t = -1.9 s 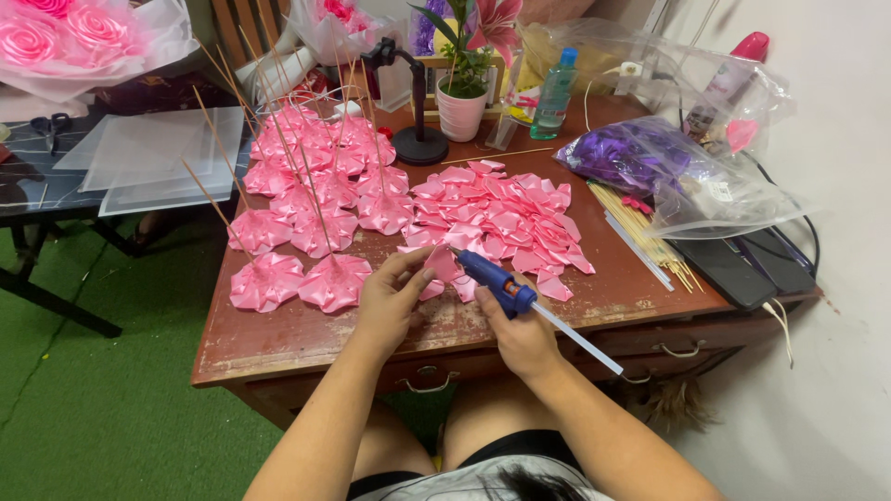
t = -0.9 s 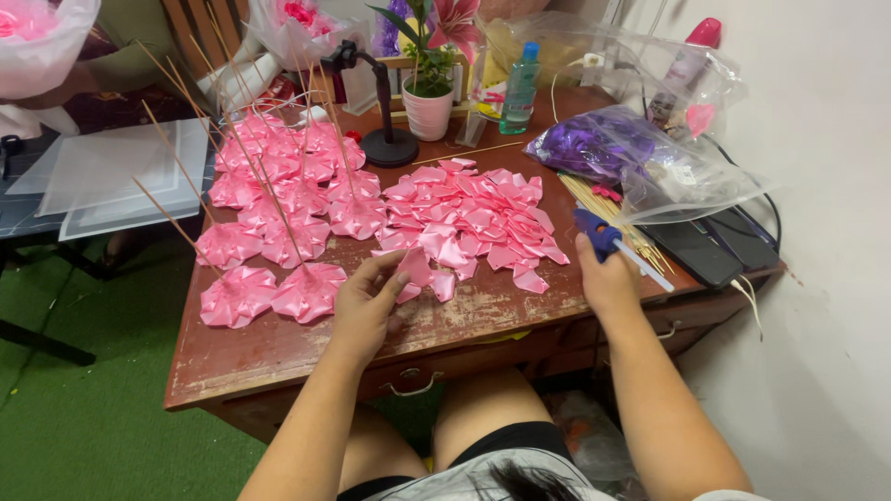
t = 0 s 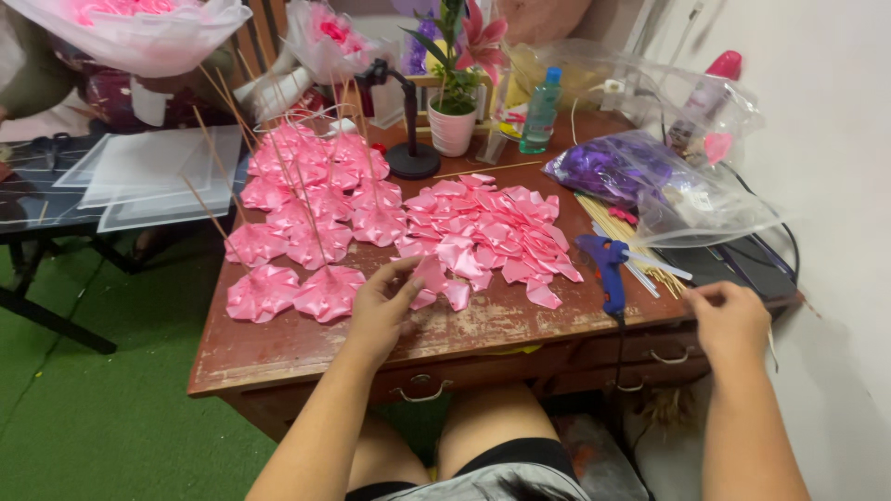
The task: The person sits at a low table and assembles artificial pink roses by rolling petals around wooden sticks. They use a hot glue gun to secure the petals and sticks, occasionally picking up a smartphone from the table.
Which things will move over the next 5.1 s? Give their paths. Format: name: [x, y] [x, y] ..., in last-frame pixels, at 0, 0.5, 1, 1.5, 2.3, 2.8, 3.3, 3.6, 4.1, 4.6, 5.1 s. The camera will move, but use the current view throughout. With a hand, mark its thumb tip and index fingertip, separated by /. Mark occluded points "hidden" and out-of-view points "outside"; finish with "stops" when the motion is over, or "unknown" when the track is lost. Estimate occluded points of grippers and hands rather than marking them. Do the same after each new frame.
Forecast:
pink satin petal: [429, 273] [429, 275] [429, 272] [432, 273] [427, 271] [425, 275] [423, 275] [422, 275] [420, 285] [417, 270] [402, 262]
thin wooden stick: [660, 270] [656, 268] [757, 277] [763, 280] [487, 249] [484, 246] [484, 245] [482, 244] [484, 249] [480, 249] [477, 244]
left hand: [422, 279]/[421, 260] [422, 280]/[421, 262] [421, 279]/[422, 263] [424, 281]/[425, 261] [420, 285]/[421, 259] [419, 284]/[423, 262] [419, 287]/[423, 263] [418, 283]/[424, 259] [414, 272]/[421, 258] [420, 274]/[418, 271] [414, 274]/[405, 281]
right hand: [687, 291]/[691, 295] [676, 278]/[688, 281] [819, 274]/[829, 283] [731, 257]/[743, 261] [440, 256]/[441, 251] [444, 251]/[447, 246] [441, 254]/[442, 250] [440, 254]/[441, 251] [436, 262]/[437, 260] [432, 267]/[433, 265] [425, 272]/[422, 260]

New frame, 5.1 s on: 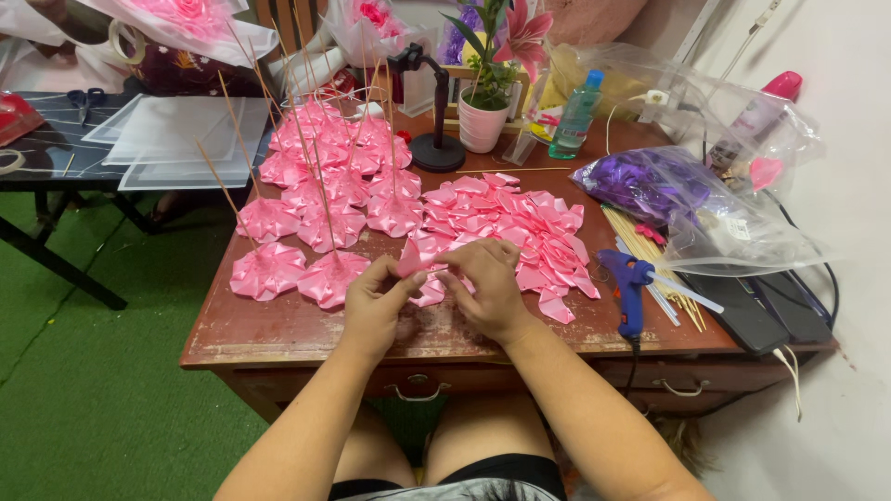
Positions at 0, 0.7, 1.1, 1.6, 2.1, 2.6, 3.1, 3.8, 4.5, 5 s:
pink satin petal: [412, 260] [426, 268] [437, 275] [434, 283] stops
left hand: [424, 274]/[414, 280] [429, 271]/[427, 269] [433, 270]/[432, 265] [439, 271]/[439, 266] [434, 270]/[433, 267] [428, 270]/[429, 275] [425, 269]/[424, 272] stops
right hand: [435, 273]/[434, 261] [452, 260]/[446, 257] [440, 271]/[436, 261] [442, 267]/[442, 262] [442, 270]/[445, 256] outside [574, 488]/[594, 483] outside/[630, 439] outside/[849, 452] [596, 452]/[614, 353]

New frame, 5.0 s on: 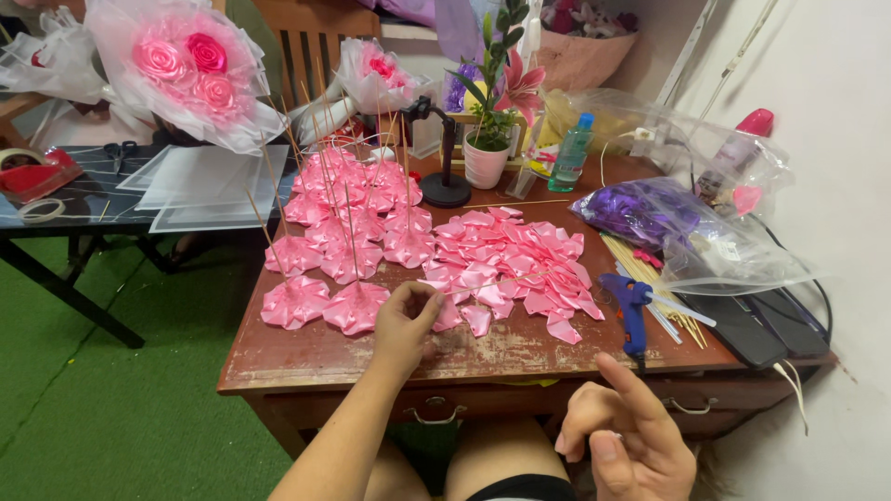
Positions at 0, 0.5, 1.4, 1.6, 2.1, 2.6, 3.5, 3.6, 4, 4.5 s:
blue hot glue gun: [631, 305] [631, 305] [631, 305] [631, 305] [648, 301] [511, 340] [511, 344] [507, 339] [518, 362] [622, 304]
pink satin petal: [447, 309] [445, 310] [473, 327] [459, 319] stops
thin wooden stick: [504, 276] [504, 279] [541, 307] [524, 283] stops
left hand: [442, 297]/[437, 300] [439, 297]/[436, 297] [463, 318]/[462, 312] [451, 306]/[451, 303] stops
right hand: [604, 441]/[614, 357] [575, 411]/[565, 361] [518, 321]/[513, 319] [586, 342]/[591, 347] [615, 311]/[640, 312] [501, 352]/[513, 348] [497, 355]/[517, 362] [498, 349]/[516, 357] [506, 371]/[526, 380] [597, 313]/[617, 320]

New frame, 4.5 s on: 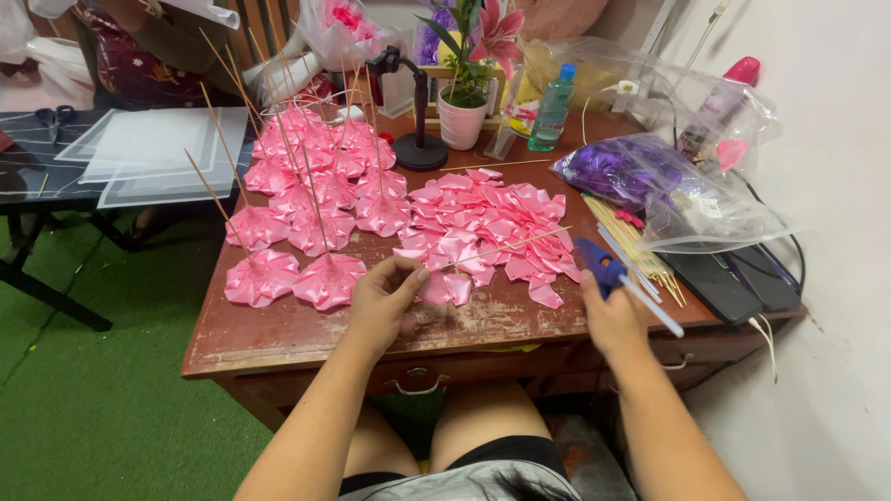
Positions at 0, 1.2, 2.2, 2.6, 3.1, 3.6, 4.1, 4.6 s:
pink satin petal: [434, 288] [444, 295] [424, 293] [410, 268] [427, 292] [424, 297] [439, 320] [435, 344]
thin wooden stick: [500, 249] [501, 275] [469, 345] [454, 339] [465, 348] [464, 338] [494, 332] [497, 334]
left hand: [425, 274]/[425, 271] [440, 284]/[438, 279] [434, 290]/[433, 284] [417, 279]/[419, 279] [430, 292]/[431, 287] [429, 293]/[430, 290] [441, 351]/[460, 324] [424, 384]/[453, 343]
right hand: [576, 276]/[596, 283] [466, 298]/[457, 273] [443, 302]/[439, 299] [444, 318]/[436, 319] [462, 319]/[443, 321] [451, 320]/[446, 316] [480, 331]/[470, 319] [487, 338]/[466, 329]

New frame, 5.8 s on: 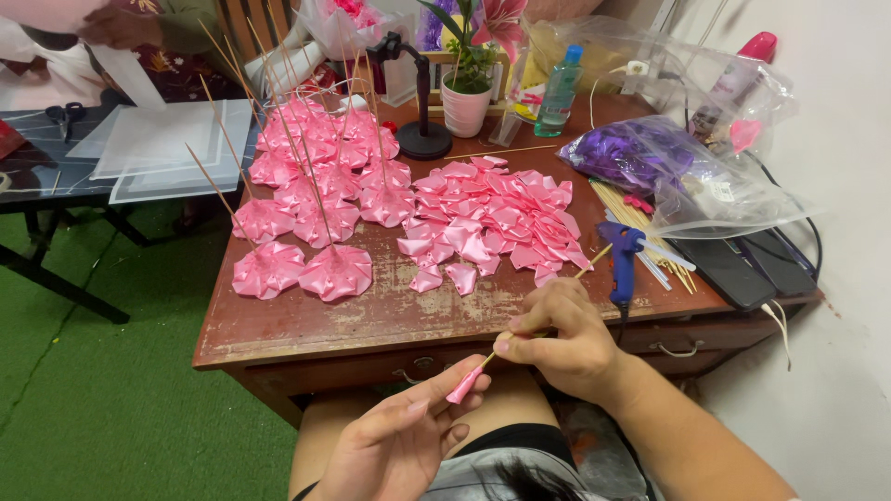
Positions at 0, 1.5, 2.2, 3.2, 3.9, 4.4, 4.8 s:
pink satin petal: [465, 385] [445, 393] [340, 362] [348, 377] [355, 378] stops
thin wooden stick: [539, 310] hidden [379, 402] [383, 419] stops
black smartphone: [727, 273] [727, 273] [727, 273] [753, 275] [755, 288] stops
left hand: [424, 405]/[475, 363] [453, 402]/[464, 388] [352, 376]/[356, 371] [355, 389]/[366, 384] [361, 391]/[370, 389] stops
right hand: [501, 341]/[500, 345] [450, 409]/[446, 406] [744, 293]/[760, 283] [724, 313]/[800, 275] [717, 319]/[804, 299] stops

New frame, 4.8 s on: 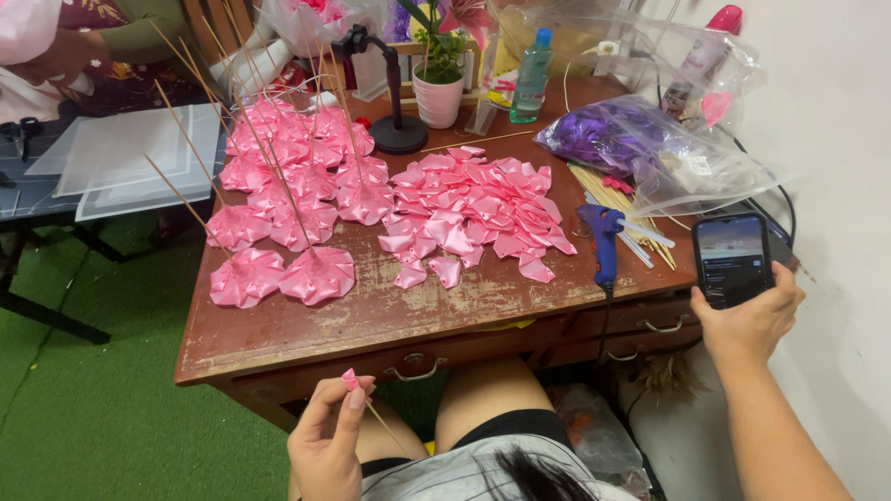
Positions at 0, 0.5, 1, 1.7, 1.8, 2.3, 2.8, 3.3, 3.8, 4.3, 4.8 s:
pink satin petal: [351, 380] [357, 379] [356, 380] [339, 369] [361, 370] [429, 422] [444, 419] [397, 370] [382, 360] [420, 368] [376, 355]
thin wooden stick: [381, 420] [386, 419] [382, 420] [373, 412] [397, 401] [402, 409] [408, 416] [412, 423] [397, 412] [410, 419] [381, 405]
black smartphone: [732, 260] [733, 262] [728, 257] [702, 255] stops
pink satin petal: [445, 270] [445, 270] [445, 270] [445, 270] [445, 270] [445, 270] [445, 270] [445, 270] [447, 306] [442, 375] [399, 358]
left hand: [358, 394]/[364, 388] [365, 392]/[370, 384] [362, 394]/[370, 387] [345, 381]/[366, 377] [364, 381]/[380, 374] [426, 433]/[436, 398] [444, 428]/[450, 407] [408, 394]/[405, 382] [391, 384]/[393, 374] [417, 387]/[423, 381] [379, 379]/[384, 367]
right hand: [698, 294]/[778, 269] [697, 294]/[778, 271] [699, 293]/[774, 259] [700, 301]/[726, 291] [605, 334]/[616, 326] [435, 417]/[424, 413] [444, 424]/[432, 423] [461, 287]/[457, 274] [470, 300]/[462, 294] [488, 344]/[485, 330] [602, 249]/[609, 248]

